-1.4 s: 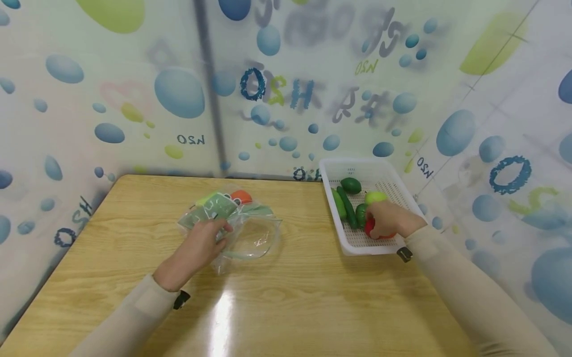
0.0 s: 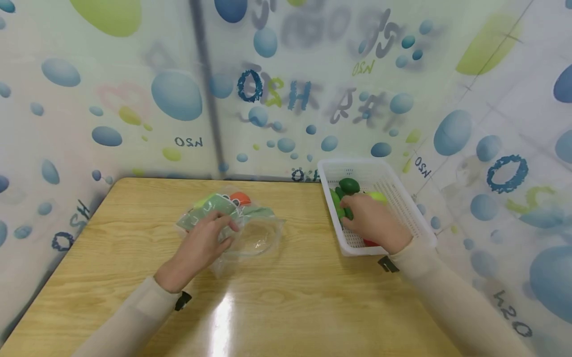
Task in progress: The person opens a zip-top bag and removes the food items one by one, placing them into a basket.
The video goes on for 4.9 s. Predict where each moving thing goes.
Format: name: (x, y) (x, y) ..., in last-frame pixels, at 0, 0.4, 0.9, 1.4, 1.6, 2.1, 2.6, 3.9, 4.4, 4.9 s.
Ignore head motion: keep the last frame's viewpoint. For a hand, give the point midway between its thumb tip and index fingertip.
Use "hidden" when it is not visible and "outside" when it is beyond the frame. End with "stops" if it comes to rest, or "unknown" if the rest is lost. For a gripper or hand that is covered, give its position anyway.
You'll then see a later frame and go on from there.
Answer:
light green pear: (205, 202) (205, 202) hidden hidden hidden hidden (237, 240) (238, 248) (245, 250) (251, 248)
left hand: (229, 236) (228, 223) (225, 216) (224, 215) (223, 214) (225, 229) (230, 231) (227, 225) stops
right hand: (335, 215) (295, 223) (247, 248) (243, 247) (244, 242) (243, 229) (236, 234) (228, 244) (233, 250) (239, 249)

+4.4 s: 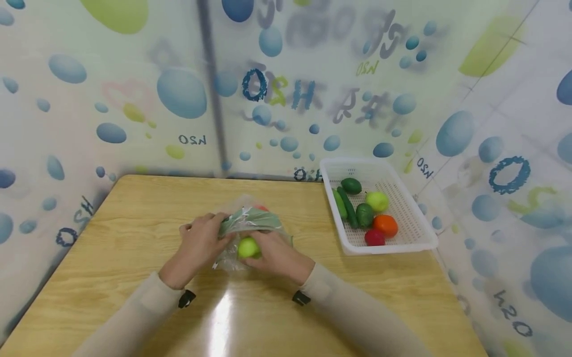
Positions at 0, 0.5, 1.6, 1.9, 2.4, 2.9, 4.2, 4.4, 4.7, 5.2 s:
light green pear: (248, 248) (255, 246) (298, 225) (319, 217) (346, 211) (357, 219) (357, 231) stops
left hand: (228, 226) (227, 226) (220, 228) (219, 229) (216, 230) (215, 231) (216, 228) stops
right hand: (236, 248) (242, 247) (286, 229) (307, 219) (335, 211) (347, 221) (323, 216) (302, 221) (273, 233) (251, 239)

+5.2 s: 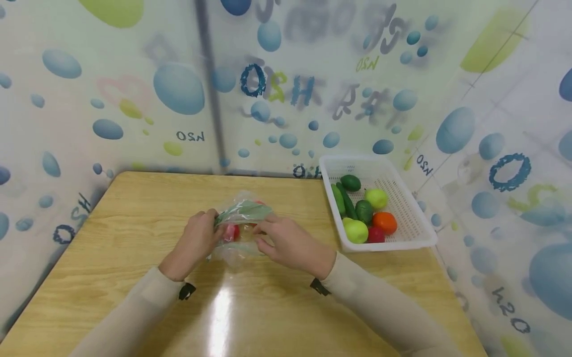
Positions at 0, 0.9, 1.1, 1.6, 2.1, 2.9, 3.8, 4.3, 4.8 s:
red apple with pale yellow top: (231, 232) (238, 231) (238, 232) (239, 234) (245, 232) (267, 213) (330, 177) (354, 179) (355, 193)
right hand: (250, 237) (237, 232) (234, 232) (234, 236) (238, 234) (259, 217) (324, 177) (348, 180) (352, 191)

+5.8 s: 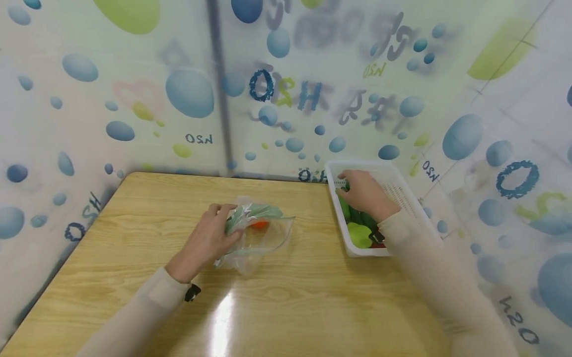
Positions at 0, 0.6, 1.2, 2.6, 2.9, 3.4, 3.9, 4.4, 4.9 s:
right hand: (333, 185) (274, 219) (251, 229) (246, 220) (247, 221) (250, 226) (250, 228) (247, 228) (251, 223)

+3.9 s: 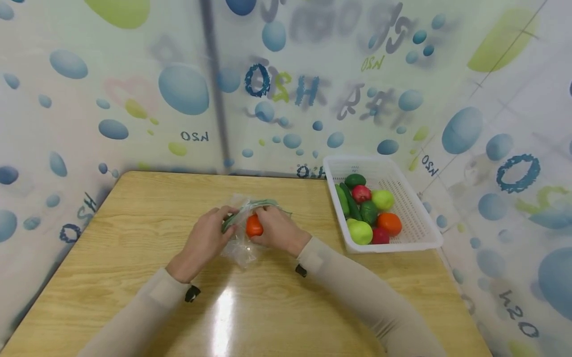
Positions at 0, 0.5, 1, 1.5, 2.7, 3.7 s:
small orange tangerine: (255, 225) (256, 226) (261, 222) (276, 209) (359, 168) (370, 177)
right hand: (248, 226) (245, 227) (249, 222) (264, 209) (351, 167) (367, 178)

